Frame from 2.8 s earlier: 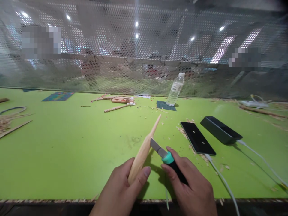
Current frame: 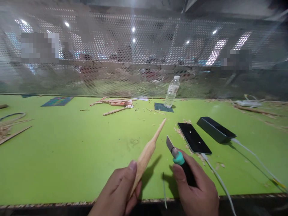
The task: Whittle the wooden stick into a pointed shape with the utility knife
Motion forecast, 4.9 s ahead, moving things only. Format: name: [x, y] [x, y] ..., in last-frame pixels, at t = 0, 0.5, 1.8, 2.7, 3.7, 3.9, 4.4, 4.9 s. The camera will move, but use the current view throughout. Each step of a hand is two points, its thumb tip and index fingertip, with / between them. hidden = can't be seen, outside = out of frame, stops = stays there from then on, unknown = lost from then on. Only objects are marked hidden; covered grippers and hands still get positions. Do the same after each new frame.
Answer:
tapered pale wooden stick: [146, 156] [139, 149] [156, 151] [142, 150] [145, 138] stops
black and teal utility knife: [180, 160] [175, 174] [176, 111] [167, 122] [161, 139] [161, 138] [163, 130] [161, 138]
left hand: [140, 164]/[141, 191] [144, 155]/[158, 153] [173, 145]/[164, 161] [152, 135]/[156, 141] [163, 133]/[155, 145] [159, 133]/[152, 147] [158, 133]/[155, 143] [158, 132]/[152, 146]
right hand: [175, 165]/[174, 152] [157, 174]/[161, 172] [166, 119]/[162, 116] [162, 124]/[161, 125] [159, 142]/[157, 141] [158, 142]/[156, 138] [160, 134]/[159, 132] [159, 140]/[157, 139]

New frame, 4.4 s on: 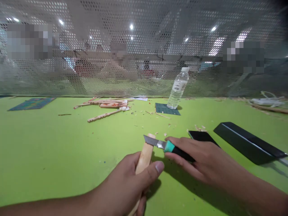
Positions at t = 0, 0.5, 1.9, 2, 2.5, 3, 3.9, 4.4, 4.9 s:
tapered pale wooden stick: [141, 168] [142, 166] [142, 164] [142, 166] [144, 162] [142, 166] [139, 167] [138, 163] [140, 159]
black and teal utility knife: [172, 148] [168, 162] [173, 148] [170, 158] [176, 134] [171, 159] [174, 139] [169, 158] [170, 150]
left hand: [165, 161]/[159, 174] [166, 159]/[154, 182] [163, 159]/[155, 181] [167, 161]/[160, 177] [161, 156]/[149, 183] [164, 160]/[161, 176] [153, 167]/[155, 159] [162, 157]/[156, 163] [158, 151]/[146, 175]
right hand: [168, 157]/[164, 149] [166, 168]/[161, 161] [169, 154]/[164, 148] [167, 165]/[164, 161] [173, 137]/[170, 134] [168, 168]/[166, 165] [169, 143]/[169, 146] [165, 167]/[165, 166] [166, 158]/[163, 153]

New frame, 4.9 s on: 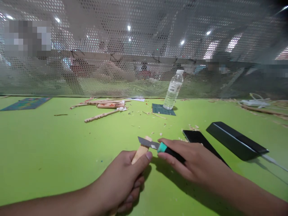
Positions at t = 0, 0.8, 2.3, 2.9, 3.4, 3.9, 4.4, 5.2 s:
tapered pale wooden stick: [137, 158] [128, 180] [137, 162] [137, 156] [137, 159] [137, 158] [138, 160] [138, 162]
black and teal utility knife: [165, 149] [168, 143] [164, 158] [169, 137] [164, 162] [163, 154] [166, 150] [163, 158]
left hand: [154, 150]/[142, 172] [148, 169]/[149, 164] [161, 156]/[145, 187] [153, 150]/[145, 183] [165, 165]/[143, 189] [156, 150]/[150, 182] [160, 154]/[145, 186] [161, 157]/[143, 193]
right hand: [161, 156]/[158, 152] [163, 149]/[167, 150] [160, 166]/[160, 165] [165, 144]/[164, 141] [159, 172]/[158, 169] [160, 159]/[156, 151] [161, 157]/[160, 156] [159, 165]/[158, 165]

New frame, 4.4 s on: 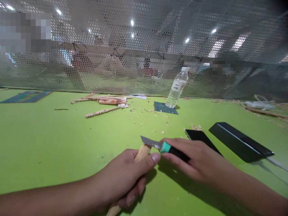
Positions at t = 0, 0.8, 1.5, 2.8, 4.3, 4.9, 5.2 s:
black and teal utility knife: [168, 148] [165, 156] [174, 136] [165, 155] [164, 157] [172, 139] [165, 151]
left hand: [163, 152]/[146, 183] [164, 155]/[144, 190] [157, 147]/[142, 192] [157, 150]/[140, 197] [163, 156]/[139, 198] [160, 152]/[138, 192] [163, 157]/[144, 186]
right hand: [163, 155]/[161, 154] [161, 163]/[159, 163] [169, 139]/[169, 141] [160, 162]/[156, 156] [159, 167]/[158, 164] [167, 143]/[167, 144] [162, 161]/[160, 160]

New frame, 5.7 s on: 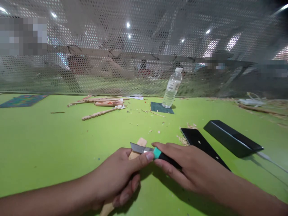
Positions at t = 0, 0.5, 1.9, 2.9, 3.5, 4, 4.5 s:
tapered pale wooden stick: [133, 156] [137, 155] [125, 190] [124, 195] [125, 187] [125, 179] [121, 174]
black and teal utility knife: [159, 154] [166, 133] [160, 153] [159, 155] [170, 127] [168, 134] [171, 137]
left hand: [156, 151]/[135, 186] [153, 155]/[140, 187] [152, 150]/[139, 193] [157, 156]/[140, 197] [152, 151]/[137, 192] [143, 142]/[147, 166] [138, 142]/[145, 161]
right hand: [156, 163]/[149, 155] [163, 136]/[161, 136] [156, 163]/[153, 159] [155, 165]/[152, 163] [165, 131]/[164, 132] [163, 135]/[160, 135] [163, 132]/[158, 127]

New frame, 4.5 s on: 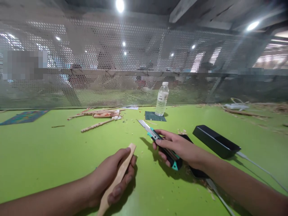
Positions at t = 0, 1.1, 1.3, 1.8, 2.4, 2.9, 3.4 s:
tapered pale wooden stick: [117, 181] [116, 184] [116, 185] [117, 184] [122, 176] [119, 181] [119, 181]
black and teal utility knife: [160, 143] [157, 139] [157, 139] [155, 144] [154, 137] [150, 136] [146, 143]
left hand: [132, 150]/[138, 166] [132, 148]/[135, 165] [132, 148]/[136, 165] [131, 147]/[136, 166] [132, 141]/[136, 146] [120, 138]/[118, 117] [102, 116]/[102, 109]
right hand: [152, 139]/[149, 134] [152, 137]/[149, 135] [153, 134]/[152, 141] [150, 143]/[152, 148] [151, 142]/[151, 146] [151, 145]/[147, 133] [149, 152]/[143, 146]

